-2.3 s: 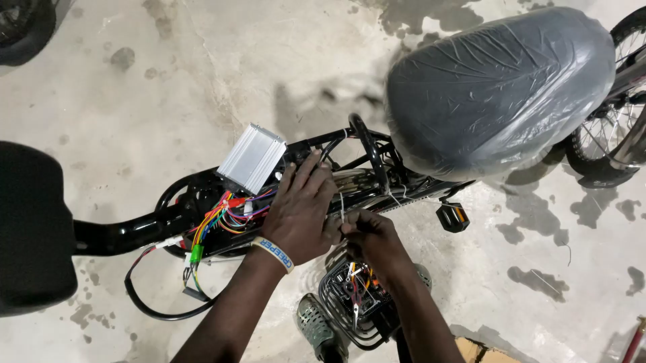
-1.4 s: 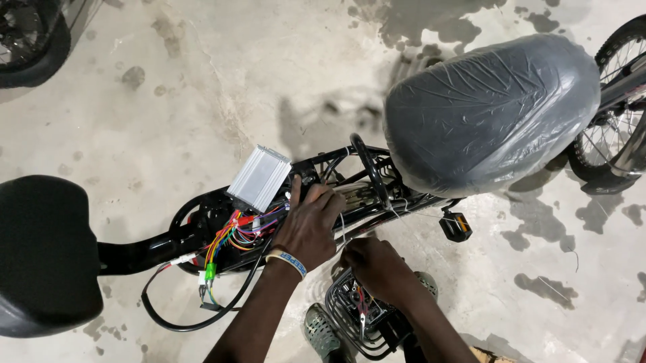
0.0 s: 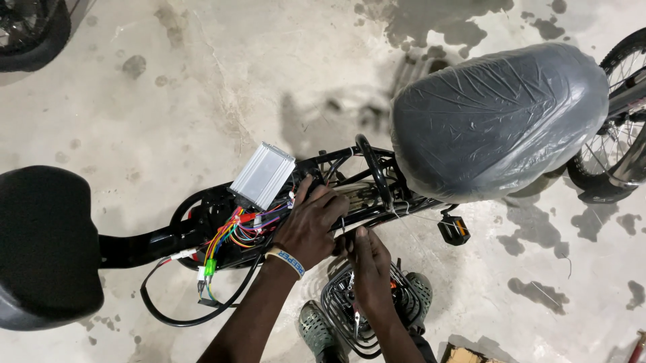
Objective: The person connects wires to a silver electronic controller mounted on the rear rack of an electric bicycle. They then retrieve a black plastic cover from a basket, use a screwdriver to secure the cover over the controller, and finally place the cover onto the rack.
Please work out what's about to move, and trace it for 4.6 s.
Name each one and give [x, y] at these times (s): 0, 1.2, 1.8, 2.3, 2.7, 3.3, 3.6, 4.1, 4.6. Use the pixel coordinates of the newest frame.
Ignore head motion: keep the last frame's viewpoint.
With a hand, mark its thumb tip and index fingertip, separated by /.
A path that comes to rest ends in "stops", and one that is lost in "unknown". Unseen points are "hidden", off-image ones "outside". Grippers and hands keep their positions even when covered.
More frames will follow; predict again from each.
silver controller box with colored wires: [262, 175] [262, 175] [262, 175] [275, 181] [271, 186] [235, 152] [242, 160] [218, 167] [215, 153]
left hand: [322, 234]/[341, 218] [349, 231]/[346, 198] [341, 212]/[345, 185] [281, 244]/[287, 236] [277, 216]/[249, 172] [245, 182]/[200, 149] [251, 176]/[213, 158] [250, 161]/[208, 180] [208, 140]/[214, 139]
right hand: [360, 230]/[347, 252] [382, 202]/[376, 215] [285, 193]/[291, 182] [287, 172]/[278, 139] [280, 181]/[276, 164] [286, 222]/[275, 185] [290, 205]/[274, 192] [272, 195]/[270, 179] [239, 226]/[258, 224]

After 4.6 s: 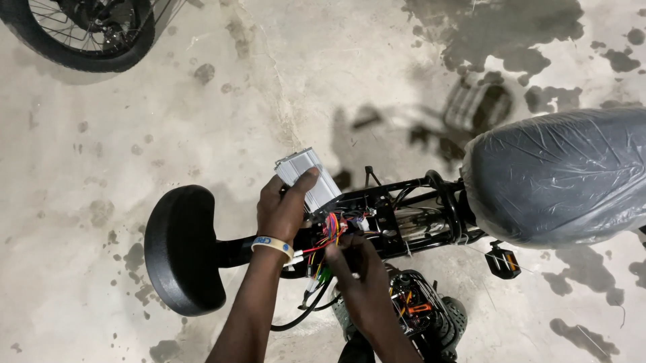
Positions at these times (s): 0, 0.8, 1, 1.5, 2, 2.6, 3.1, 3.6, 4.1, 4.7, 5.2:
silver controller box with colored wires: [308, 179] [296, 181] [303, 170] [324, 145] [383, 141] [427, 170] [420, 198] [364, 194] [415, 212] [421, 229] [374, 203]
left hand: [313, 173]/[311, 169] [295, 166]/[295, 170] [301, 155]/[304, 162] [335, 142]/[324, 122] [396, 138]/[377, 141] [336, 159]/[335, 145] [334, 217]/[348, 211] [329, 200]/[336, 185] [346, 262]/[315, 217] [344, 256]/[354, 214] [333, 223]/[340, 189]
right hand: [330, 248]/[336, 244] [384, 200]/[387, 202] [305, 319]/[312, 274] [298, 255]/[306, 257] [304, 242]/[305, 239] [384, 172]/[432, 163] [377, 213]/[426, 186] [333, 198]/[370, 197] [412, 201]/[418, 203] [404, 223]/[412, 232] [335, 209]/[375, 219]

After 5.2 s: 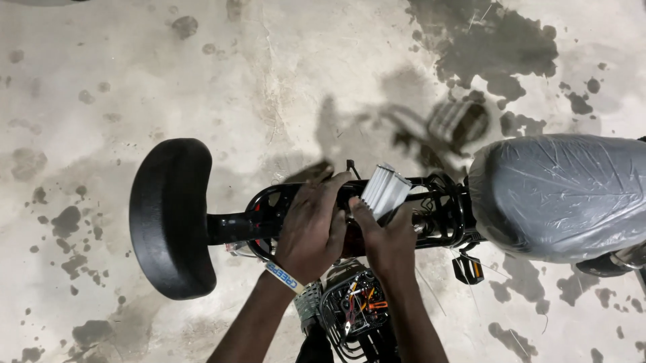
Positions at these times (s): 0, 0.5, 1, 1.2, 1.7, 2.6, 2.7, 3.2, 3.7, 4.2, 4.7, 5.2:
silver controller box with colored wires: [384, 194] [394, 216] [365, 225] [364, 227] [361, 218] [387, 217] [402, 214] [397, 225] [371, 230] [349, 229] [365, 232] [355, 230]
left hand: [341, 209]/[354, 172] [321, 209]/[343, 177] [332, 193]/[351, 168] [360, 221]/[357, 181] [351, 201]/[355, 189] [367, 255]/[368, 188] [338, 246]/[336, 170] [313, 213]/[319, 181] [306, 193]/[323, 169] [325, 193]/[340, 182] [340, 190]/[337, 189] [324, 198]/[343, 196]
right hand: [345, 194]/[379, 211] [369, 209]/[419, 206] [357, 205]/[400, 223] [371, 223]/[400, 228] [378, 244]/[360, 224] [417, 210]/[415, 196] [430, 207]/[429, 193] [418, 230]/[423, 223] [378, 230]/[378, 203] [346, 228]/[374, 205] [372, 221]/[380, 204] [354, 232]/[393, 219]

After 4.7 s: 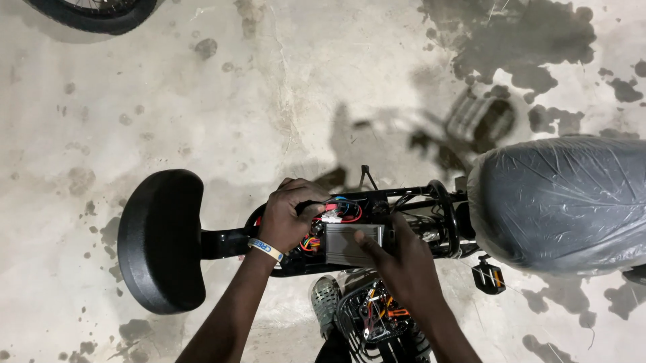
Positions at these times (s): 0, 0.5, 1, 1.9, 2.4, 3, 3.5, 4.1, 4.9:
silver controller box with colored wires: [354, 244] [344, 242] [339, 237] [344, 239] [346, 240] [350, 234] [343, 232] [360, 235] [354, 233]
left hand: [328, 204]/[329, 201] [321, 210]/[339, 207] [304, 243]/[315, 204] [335, 233]/[347, 202] [344, 235]/[350, 221] [346, 248]/[336, 221] [342, 248]/[329, 225] [325, 226]/[334, 211] [340, 247]/[339, 206]
right hand: [359, 234]/[372, 215] [343, 244]/[382, 231] [338, 226]/[370, 214] [366, 242]/[374, 226] [358, 245]/[387, 221] [372, 237]/[385, 221] [367, 245]/[379, 220] [385, 229]/[393, 211] [374, 238]/[382, 234]

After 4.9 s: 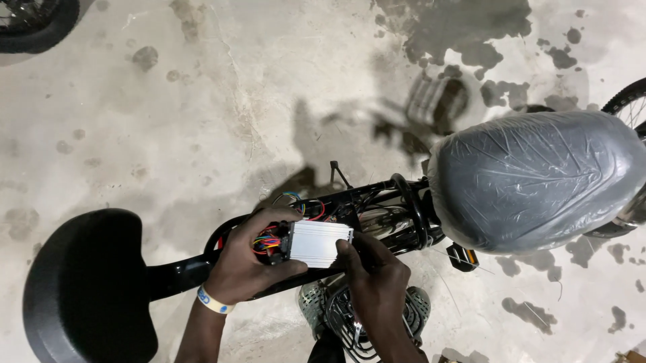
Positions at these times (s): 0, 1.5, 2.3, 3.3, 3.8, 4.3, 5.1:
silver controller box with colored wires: [320, 244] [299, 248] [304, 250] [298, 254] stops
left hand: [305, 263]/[299, 219] [304, 170]/[297, 161] [307, 276]/[305, 227] [321, 272]/[307, 228] [267, 240]/[243, 210] [272, 215]/[279, 217] [276, 214]/[278, 212]
right hand: [342, 244]/[351, 238] [282, 265]/[293, 269] [362, 247]/[372, 232] [330, 203]/[346, 181] [314, 217]/[305, 208] [312, 212]/[316, 165] [324, 218]/[326, 224]

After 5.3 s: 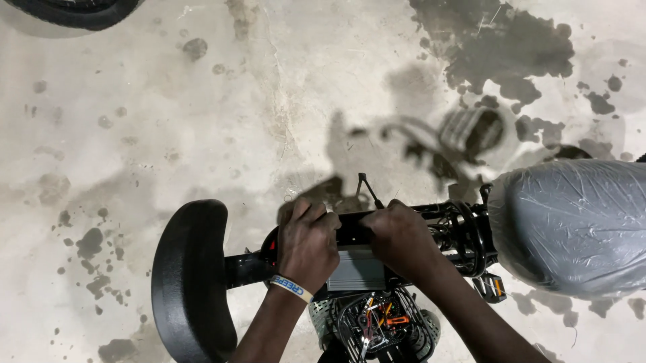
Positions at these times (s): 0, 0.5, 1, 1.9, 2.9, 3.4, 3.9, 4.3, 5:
silver controller box with colored wires: [355, 269] [360, 267] [362, 264] [361, 263] [357, 262] [362, 261] [362, 251] [371, 250] [360, 255]
left hand: [335, 228]/[339, 229] [380, 270]/[370, 240] [381, 279]/[371, 238] [390, 284]/[381, 235] [381, 271]/[363, 244] [384, 281]/[379, 235] [382, 277]/[383, 230] [385, 274]/[393, 233] [368, 273]/[380, 236]
right hand: [377, 229]/[376, 235] [398, 252]/[392, 239] [419, 231]/[419, 235] [395, 245]/[380, 221] [399, 259]/[393, 260] [407, 249]/[388, 234] [402, 247]/[395, 240] [406, 251]/[401, 247] [394, 258]/[392, 258]

